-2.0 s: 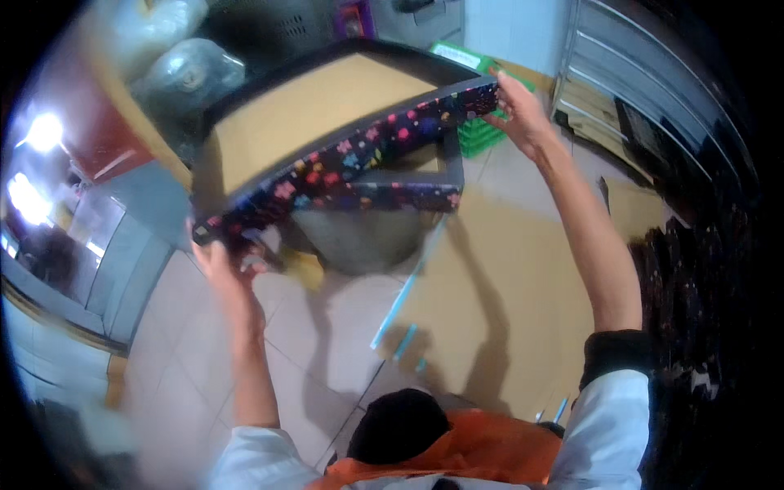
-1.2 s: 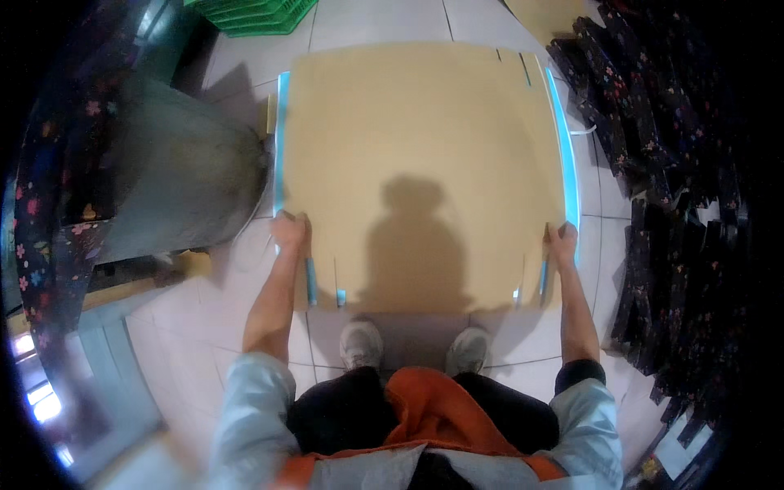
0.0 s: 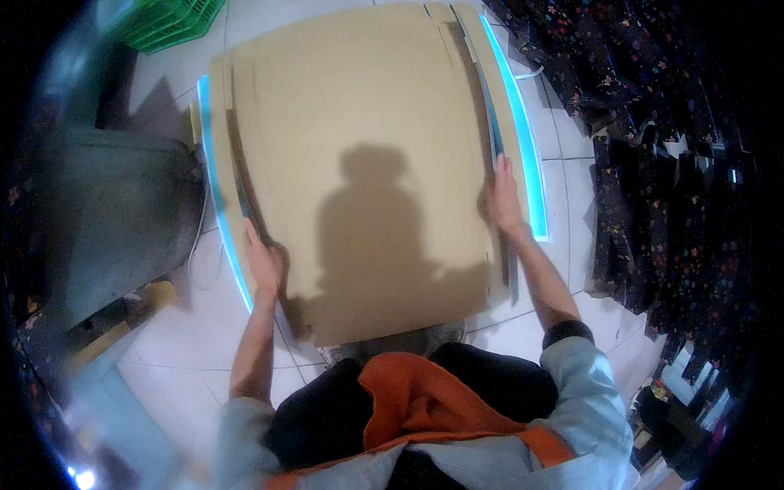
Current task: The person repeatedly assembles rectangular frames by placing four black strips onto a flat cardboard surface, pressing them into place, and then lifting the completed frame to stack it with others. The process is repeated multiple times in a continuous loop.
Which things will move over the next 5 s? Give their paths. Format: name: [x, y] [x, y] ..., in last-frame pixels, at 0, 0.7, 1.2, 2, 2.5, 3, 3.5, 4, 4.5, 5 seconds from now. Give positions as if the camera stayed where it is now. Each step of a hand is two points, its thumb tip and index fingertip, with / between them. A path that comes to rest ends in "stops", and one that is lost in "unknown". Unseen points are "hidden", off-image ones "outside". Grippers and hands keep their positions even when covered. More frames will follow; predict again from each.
black floral cardboard box tray: [370, 178] [374, 180] [369, 179] [374, 206] [382, 202] [399, 189] [394, 181] [392, 182] [392, 171] [390, 170]
left hand: [263, 241]/[244, 220] [281, 207]/[268, 199] [278, 277]/[283, 254] [270, 306]/[280, 269] [303, 272]/[305, 266] [335, 272]/[337, 267] [412, 261]/[444, 256] [410, 258]/[444, 257] [399, 244]/[414, 237] [360, 268]/[363, 250]
right hand: [490, 183]/[503, 156] [481, 173]/[492, 154] [491, 216]/[498, 188] [523, 267]/[501, 245] [528, 252]/[501, 240] [479, 241]/[472, 233] [465, 253]/[455, 242] [495, 288]/[476, 288] [458, 262]/[448, 231] [459, 260]/[455, 227]

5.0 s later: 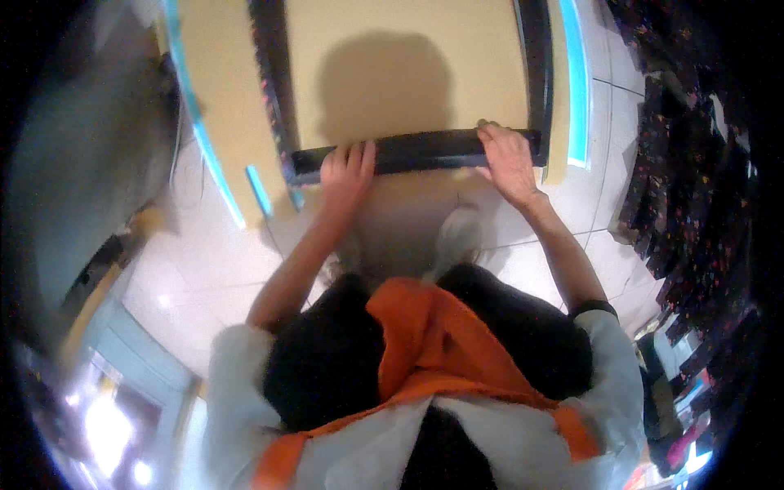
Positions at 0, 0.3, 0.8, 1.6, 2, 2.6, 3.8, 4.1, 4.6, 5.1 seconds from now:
black floral cardboard box tray: [404, 61] [404, 48] [395, 39] [391, 65] [394, 69] [399, 75] [405, 81] [402, 80] [403, 78] [412, 80]
left hand: [366, 175]/[369, 153] [362, 174]/[358, 155] [333, 199]/[325, 172] [258, 11]/[252, 4] [255, 2]/[259, 10] outside/[259, 15] outside outside [277, 17]/[275, 10] outside
right hand: [482, 172]/[482, 134] [508, 165]/[513, 152] [500, 179]/[506, 155] outside outside outside outside outside outside outside

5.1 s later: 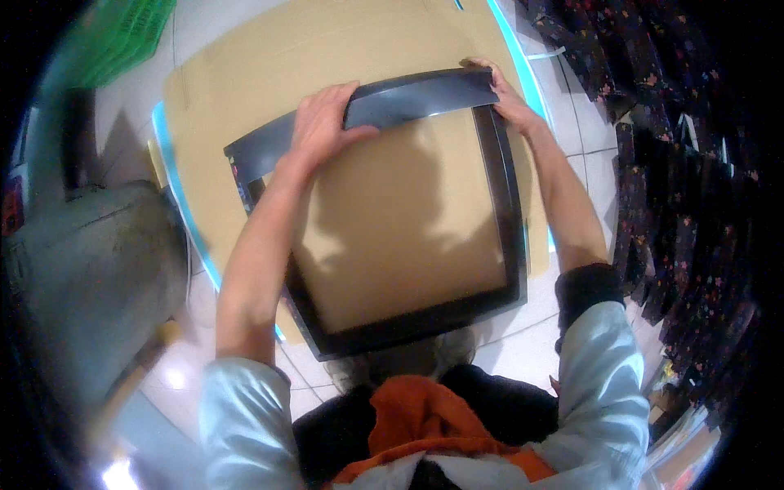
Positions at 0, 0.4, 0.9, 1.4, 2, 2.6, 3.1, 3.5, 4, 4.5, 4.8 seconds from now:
black floral cardboard box tray: [390, 206] [391, 208] [382, 209] [376, 216] [381, 213] [415, 84] hidden hidden hidden hidden hidden
black cardboard box tray: hidden hidden hidden hidden hidden outside outside outside [358, 190] [349, 204] [373, 251]
left hand: [369, 126]/[356, 81] [365, 119]/[351, 101] [260, 136]/[272, 120] [240, 181]/[223, 161] [313, 344]/[294, 330] outside unknown
right hand: [472, 78]/[471, 59] [463, 100]/[443, 72] [449, 83]/[434, 71] [458, 95]/[456, 60] [508, 280]/[509, 252] [654, 258]/[650, 221] unknown

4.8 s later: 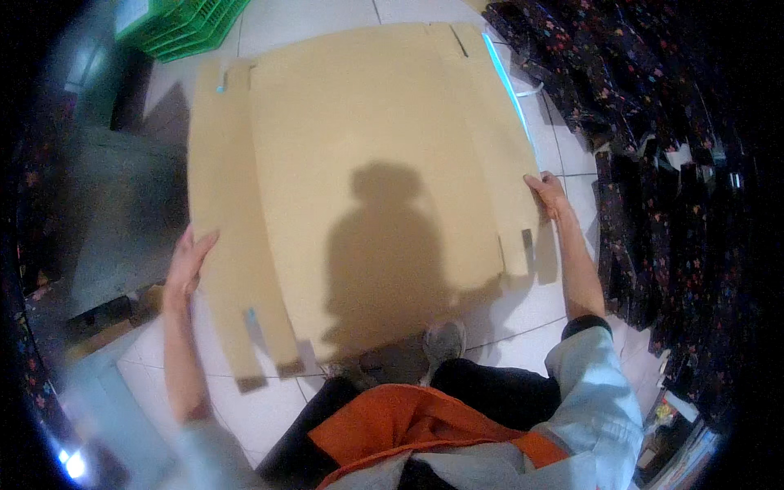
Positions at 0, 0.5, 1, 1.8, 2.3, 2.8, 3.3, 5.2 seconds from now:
black cardboard box tray: [374, 190] [375, 207] [362, 204] [372, 227] [374, 235] [375, 240] [373, 253] [372, 206]
left hand: [214, 236]/[212, 222] [267, 269]/[250, 253] [273, 240]/[259, 231] [270, 316]/[289, 294] [258, 324]/[280, 300] [252, 330]/[271, 309] [201, 333]/[203, 321] [389, 273]/[419, 263]
right hand: [526, 182]/[527, 179] [502, 231]/[511, 207] [490, 196]/[490, 190] [486, 202]/[489, 174] [517, 267]/[501, 250] [511, 299]/[496, 267] [513, 277]/[511, 247] [436, 253]/[441, 241]

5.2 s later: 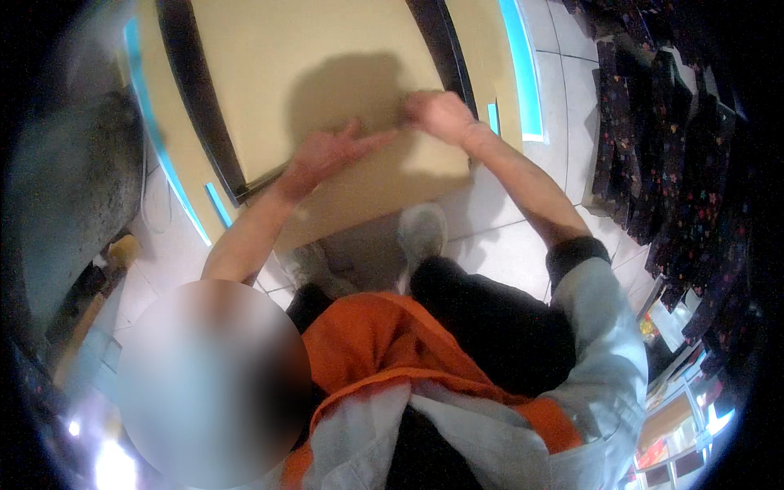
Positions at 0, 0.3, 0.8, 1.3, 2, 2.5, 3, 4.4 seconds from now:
black cardboard box tray: [325, 73] [327, 73] [326, 66] [319, 63] [305, 63] [293, 36] [323, 52] [335, 67]
left hand: [353, 148]/[388, 134] [354, 147]/[392, 134] [364, 148]/[393, 135] [356, 149]/[387, 135] [300, 187]/[295, 166] [283, 195]/[265, 169] [283, 215]/[270, 192] [210, 22]/[206, 35]
right hand: [408, 122]/[413, 109] [408, 136]/[408, 122] [470, 173]/[466, 173] [433, 151]/[413, 129] [419, 131]/[409, 112] [440, 122]/[433, 97] [453, 178]/[456, 139] outside

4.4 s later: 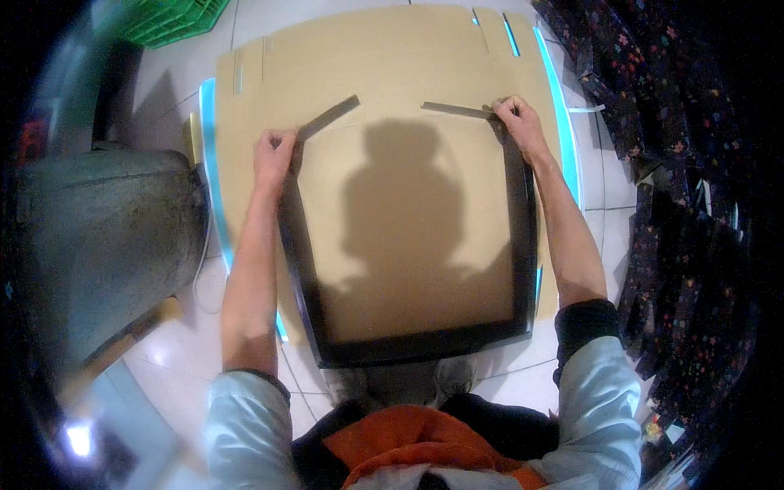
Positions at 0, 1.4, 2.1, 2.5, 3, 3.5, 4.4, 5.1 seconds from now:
black cardboard box tray: [410, 220] [412, 234] [414, 232] [406, 231] [412, 242] [410, 227] [404, 235] [410, 241]
left hand: [296, 130]/[290, 140] [296, 179]/[297, 154] [331, 130]/[333, 126] [286, 140]/[284, 117] [326, 341]/[321, 324] [362, 333]/[354, 315] [293, 318]/[269, 299] [249, 309]/[258, 290]
right hand: [497, 106]/[502, 116] [515, 145]/[509, 114] [499, 112]/[490, 103] [492, 115]/[488, 91] [519, 310]/[523, 295] [515, 298]/[522, 283] [507, 310]/[526, 285] [422, 335]/[419, 328]

